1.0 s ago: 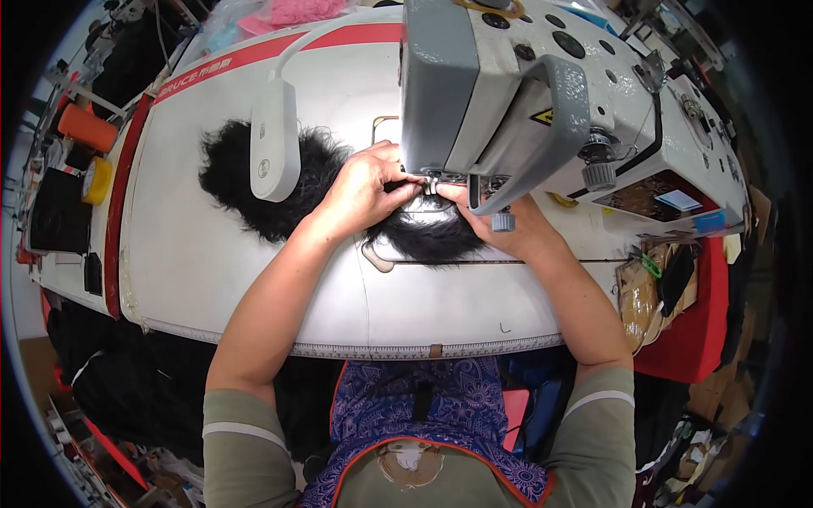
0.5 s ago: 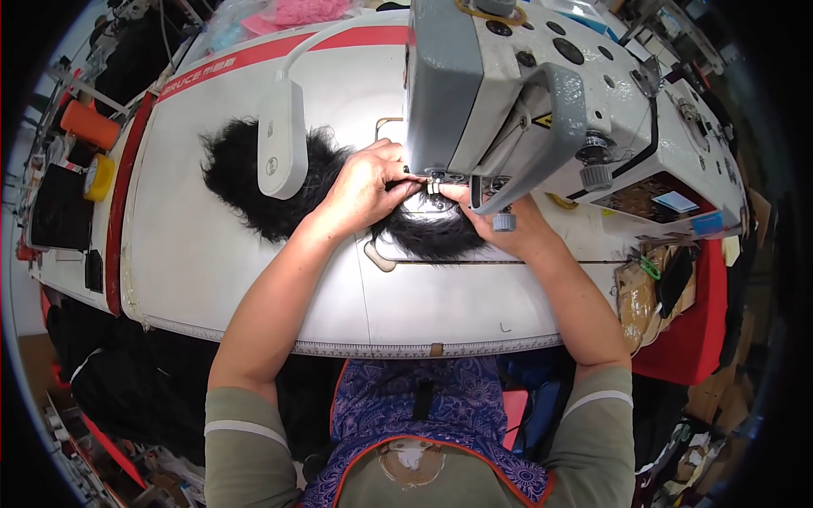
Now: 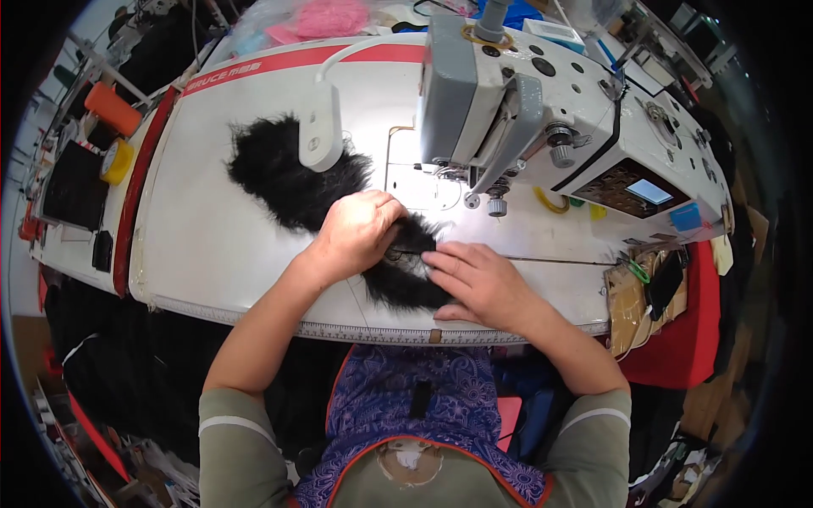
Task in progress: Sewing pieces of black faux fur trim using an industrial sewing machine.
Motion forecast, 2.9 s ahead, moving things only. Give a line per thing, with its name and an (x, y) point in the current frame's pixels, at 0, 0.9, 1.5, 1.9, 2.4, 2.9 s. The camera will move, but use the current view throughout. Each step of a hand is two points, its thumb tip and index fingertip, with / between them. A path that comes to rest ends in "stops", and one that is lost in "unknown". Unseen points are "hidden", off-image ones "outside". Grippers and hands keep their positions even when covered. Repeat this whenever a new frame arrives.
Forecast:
black faux fur piece: (406, 267) (351, 307) (306, 298) (449, 318) (623, 282) (631, 285)
bunch of black faux fur trim: (292, 175) (321, 170) (283, 259) (451, 330) (625, 289) (632, 292)
left hand: (397, 228)/(401, 217) (280, 161)/(263, 146) (265, 229)/(277, 214) (421, 337)/(433, 283) (466, 311)/(485, 280) (154, 295)/(125, 287)
right hand: (445, 308)/(439, 276) (375, 265)/(343, 250) (339, 279)/(329, 267) (460, 357)/(464, 289) (652, 278)/(672, 263) (619, 309)/(630, 299)

